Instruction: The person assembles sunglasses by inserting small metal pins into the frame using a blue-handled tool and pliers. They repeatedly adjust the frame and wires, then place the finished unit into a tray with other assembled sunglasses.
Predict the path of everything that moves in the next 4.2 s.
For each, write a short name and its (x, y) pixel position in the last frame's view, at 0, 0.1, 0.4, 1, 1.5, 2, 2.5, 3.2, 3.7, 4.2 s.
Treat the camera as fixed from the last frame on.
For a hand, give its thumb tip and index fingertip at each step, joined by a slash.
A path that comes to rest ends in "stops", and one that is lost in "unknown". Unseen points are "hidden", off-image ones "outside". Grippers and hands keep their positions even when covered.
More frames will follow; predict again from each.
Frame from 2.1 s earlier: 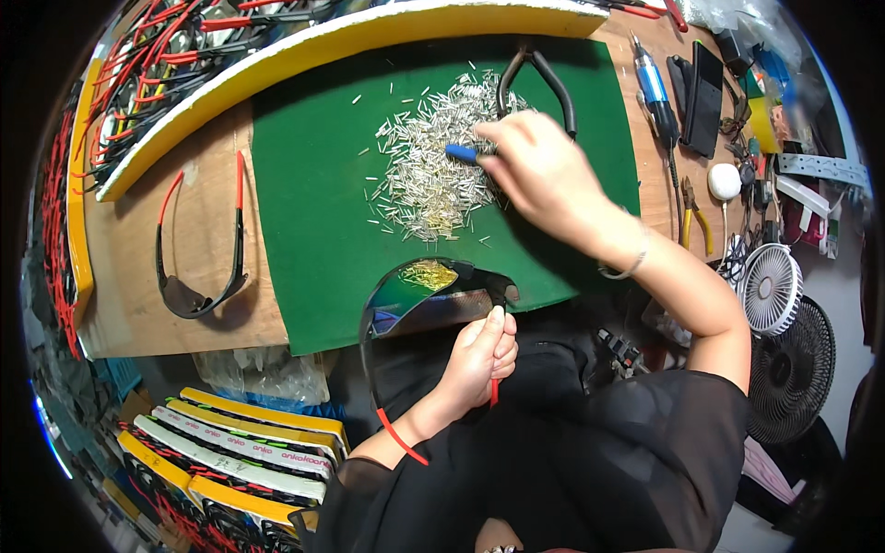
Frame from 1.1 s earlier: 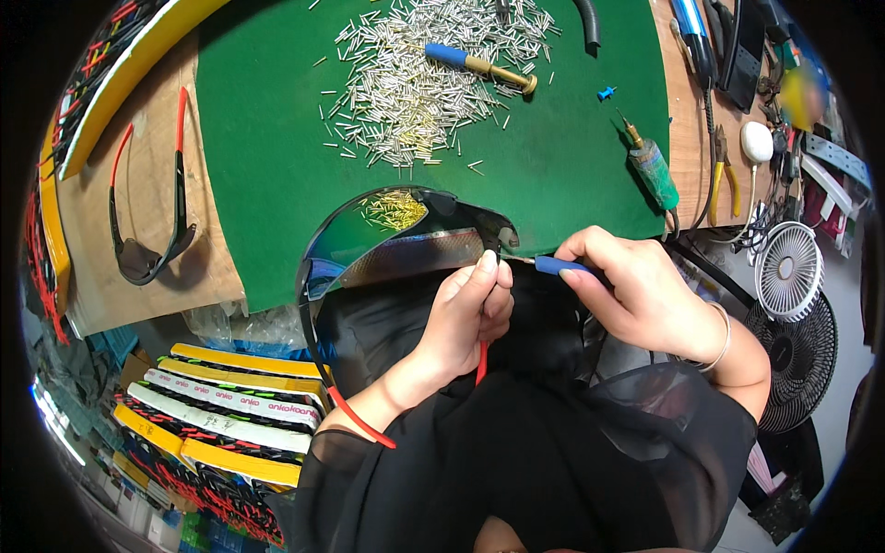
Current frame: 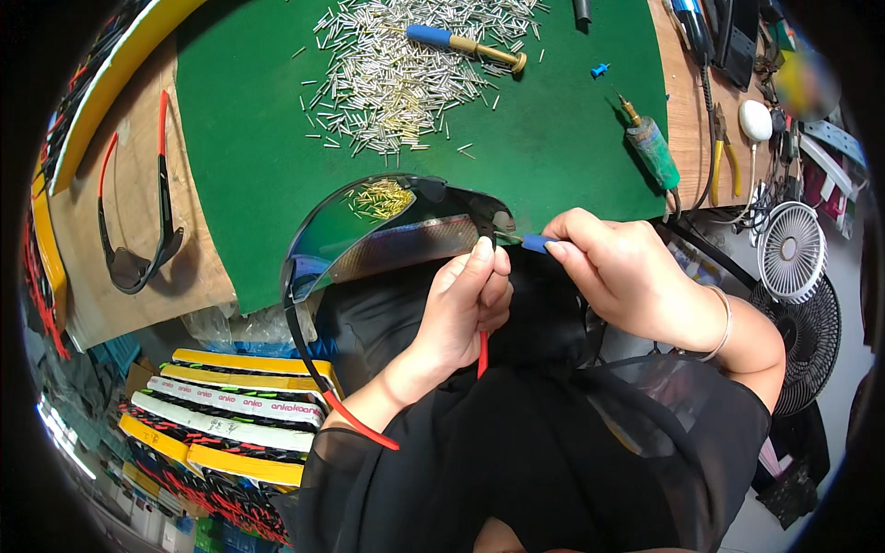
blue and brass screwdriver: (545, 245) (545, 245) (542, 244) (532, 248) (531, 244) (531, 240) (532, 242) (521, 242) (529, 244) (516, 239)
right hand: (557, 253)/(568, 243) (557, 255)/(569, 243) (554, 253)/(556, 238) (536, 256)/(543, 257) (560, 274)/(550, 237) (555, 267)/(564, 254) (537, 261)/(568, 255) (542, 267)/(553, 260) (546, 260)/(555, 242) (544, 266)/(552, 263)

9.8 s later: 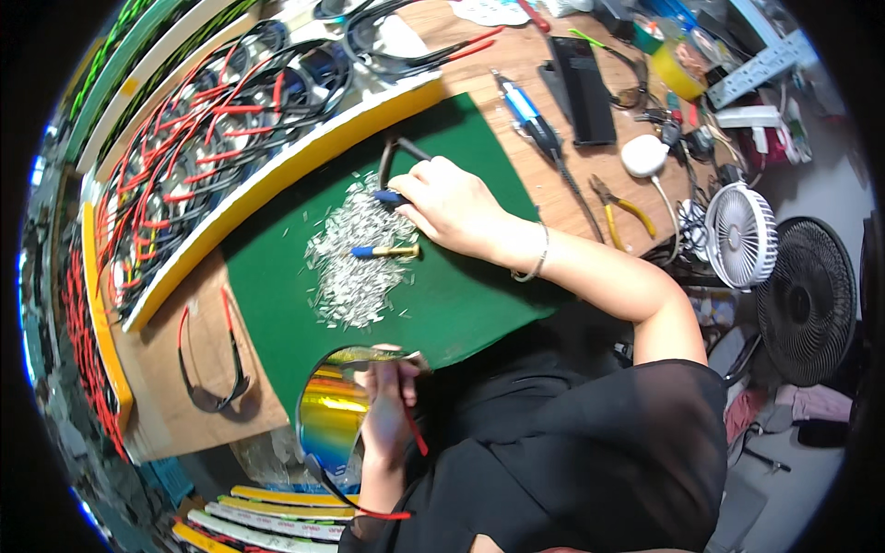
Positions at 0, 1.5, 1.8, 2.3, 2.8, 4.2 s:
black sunglasses with red temple tips: (339, 401) (314, 395) (323, 395) (332, 391) (323, 395) (345, 390)
blue and brass screwdriver: (394, 199) (412, 188) stops
yellow-handled cutting pliers: (617, 210) (451, 388) stops
left hand: (381, 354)/(392, 349) (376, 384)/(385, 375) (379, 381)/(380, 363) (380, 378)/(385, 371) (376, 378)/(384, 367) (385, 369)/(394, 364)
right hand: (415, 208)/(411, 187) (462, 397)/(438, 366) (460, 398)/(436, 366) (459, 398)/(440, 371) (456, 398)/(435, 369) (457, 405)/(442, 372)

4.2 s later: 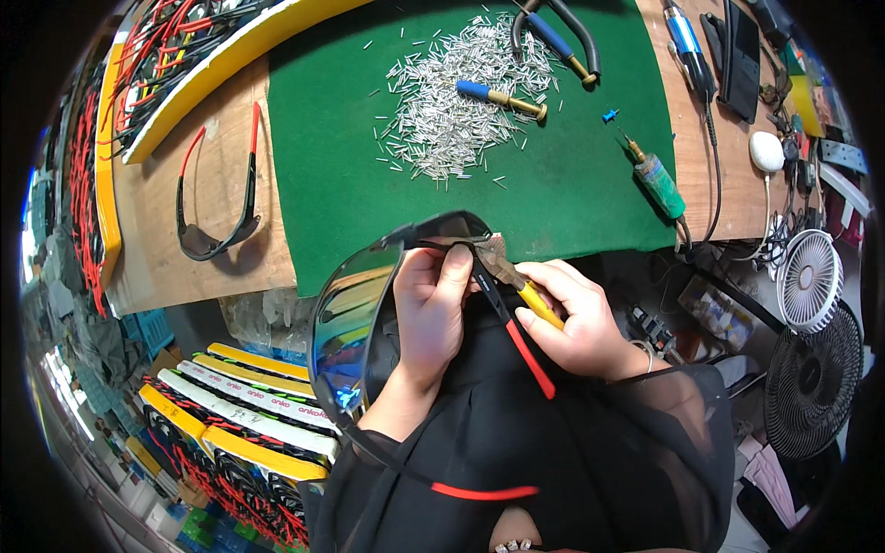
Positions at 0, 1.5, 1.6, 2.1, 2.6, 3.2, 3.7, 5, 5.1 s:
black sunglasses with red temple tips: (393, 256) (398, 259) (389, 253) (392, 253) (425, 224) (441, 223) (445, 242) (464, 246) (465, 246)
blue and brass screwdriver: (498, 97) (498, 97) (498, 97) (498, 97) (498, 97) (498, 97) (480, 90) (577, 286) (577, 286)
yellow-handled cutting pliers: (527, 290) (525, 288) (524, 288) (526, 284) (759, 164) (742, 169) (728, 173) stops
left hand: (458, 242)/(468, 239) (456, 243)/(465, 236) (455, 240)/(463, 237) (459, 238)/(468, 235) (496, 247)/(513, 245) (513, 264)/(535, 280) (509, 261)/(532, 276) (515, 262)/(535, 285) (515, 261)/(536, 283)
right hand: (525, 314)/(522, 268) (521, 314)/(518, 269) (520, 310)/(518, 265) (525, 307)/(524, 261) (746, 173)/(761, 161) (707, 138)/(725, 106) (480, 97)/(494, 83) (567, 287)/(575, 273) (566, 286)/(575, 273)

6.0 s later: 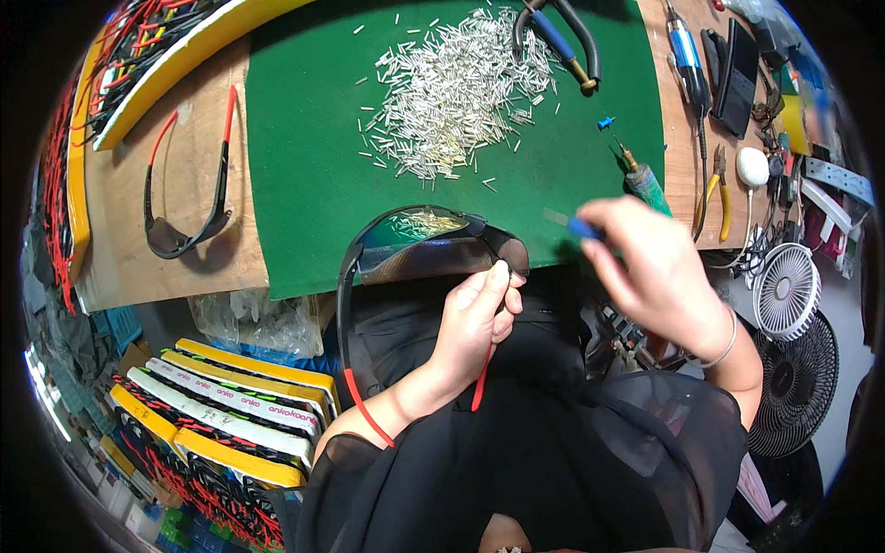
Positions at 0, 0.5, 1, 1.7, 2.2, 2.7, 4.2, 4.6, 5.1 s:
blue and brass screwdriver: (597, 234) (451, 107) stops
blue and brass screwdriver: (561, 48) (561, 48) (554, 35) (575, 290) (572, 290) (557, 285) (553, 286) (557, 290) (549, 286)
right hand: (594, 246)/(594, 221) (497, 96)/(513, 86) (567, 58)/(576, 48) (587, 301)/(577, 281) (583, 301)/(574, 278) (571, 300)/(573, 285) (563, 305)/(571, 289) (573, 311)/(568, 289) (569, 306)/(576, 295)

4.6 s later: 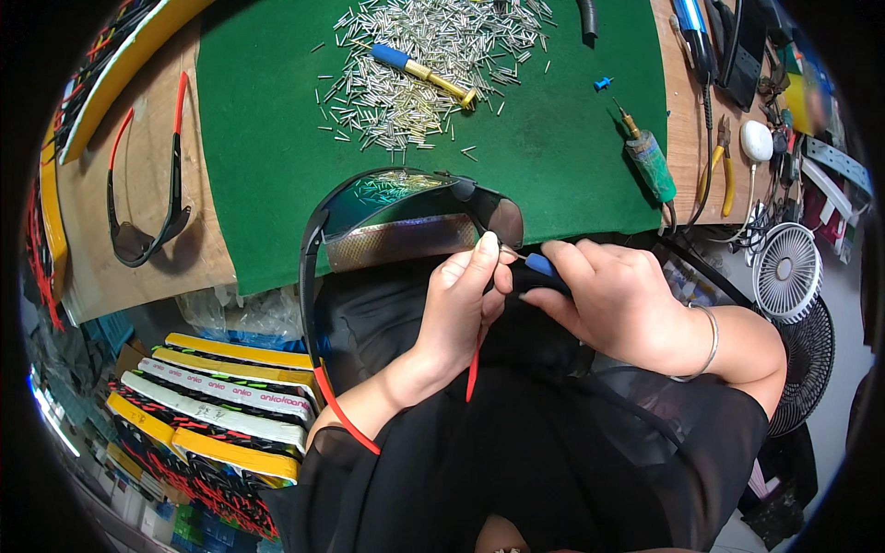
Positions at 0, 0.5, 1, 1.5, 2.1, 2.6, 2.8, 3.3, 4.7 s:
black sunglasses with red temple tips: (412, 198) (413, 197) (412, 197) (410, 196) (407, 196) (408, 194) (408, 195) (407, 194) (329, 237)
blue and brass screwdriver: (548, 268) (538, 264) (533, 262) (532, 259) (526, 259) (524, 257) (528, 259) (524, 257) (522, 61)
left hand: (483, 237)/(510, 261) (484, 232)/(507, 266) (483, 236)/(509, 260) (483, 235)/(508, 261) (481, 234)/(507, 262) (481, 235)/(507, 262) (479, 232)/(507, 258) (480, 232)/(498, 273) (420, 213)/(439, 212)
right hand: (566, 293)/(560, 268) (561, 287)/(568, 276) (558, 284)/(567, 281) (559, 282)/(569, 276) (559, 282)/(562, 276) (555, 285)/(553, 280) (558, 278)/(561, 268) (553, 281)/(558, 280) (724, 171)/(727, 183)

